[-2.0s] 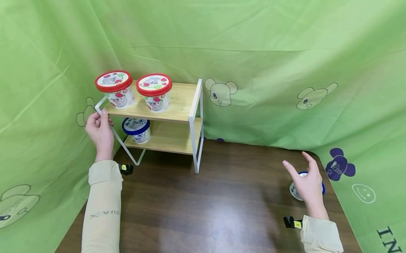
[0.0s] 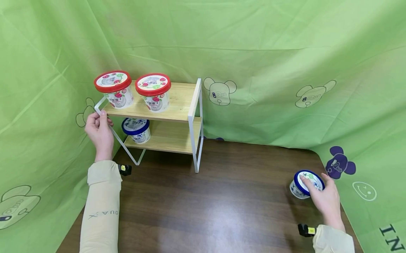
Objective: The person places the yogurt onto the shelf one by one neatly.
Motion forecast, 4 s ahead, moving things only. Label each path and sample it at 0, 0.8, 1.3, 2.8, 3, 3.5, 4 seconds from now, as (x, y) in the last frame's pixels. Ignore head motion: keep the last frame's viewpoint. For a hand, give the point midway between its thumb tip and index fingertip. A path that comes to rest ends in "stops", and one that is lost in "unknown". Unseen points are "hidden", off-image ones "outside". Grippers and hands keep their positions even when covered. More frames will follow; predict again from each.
right hand: (323, 176) (317, 181) (316, 183) (316, 183) (316, 182) (315, 180) (311, 181)

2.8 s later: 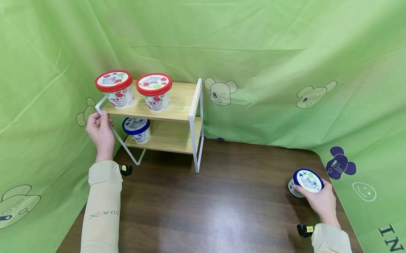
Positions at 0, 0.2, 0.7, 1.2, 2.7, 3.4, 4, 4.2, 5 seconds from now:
white yogurt cup with blue lid: (305, 183) (305, 182) (303, 181) (300, 181) (293, 177) (284, 173) (277, 169) (274, 168) (266, 164)
right hand: (317, 184) (316, 183) (315, 181) (312, 181) (303, 178) (293, 173) (285, 169) (282, 168) (274, 163)

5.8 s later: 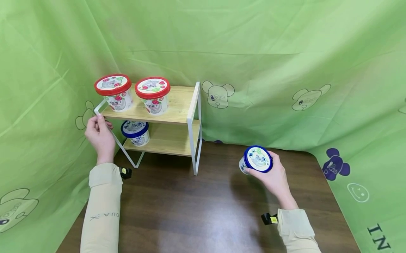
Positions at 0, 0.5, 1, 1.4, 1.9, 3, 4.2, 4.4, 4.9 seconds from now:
white yogurt cup with blue lid: (256, 161) (253, 160) (244, 159) (239, 158) (228, 157) (205, 159) (172, 158) (168, 156) (159, 148)
right hand: (263, 161) (259, 159) (250, 159) (243, 158) (232, 158) (208, 160) (174, 159) (170, 156) (161, 147)

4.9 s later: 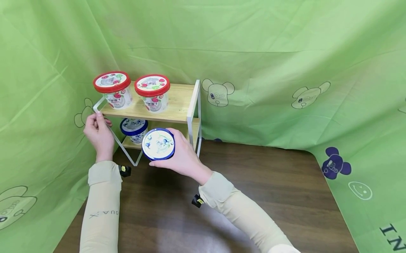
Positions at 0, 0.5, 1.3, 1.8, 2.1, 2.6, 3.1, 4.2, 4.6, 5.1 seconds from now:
white yogurt cup with blue lid: (159, 146) (157, 139) (161, 134) (164, 133) stops
right hand: (161, 145) (160, 139) (163, 131) (167, 129) (166, 126) (166, 126) (167, 126) (167, 123) (167, 126) (165, 137)

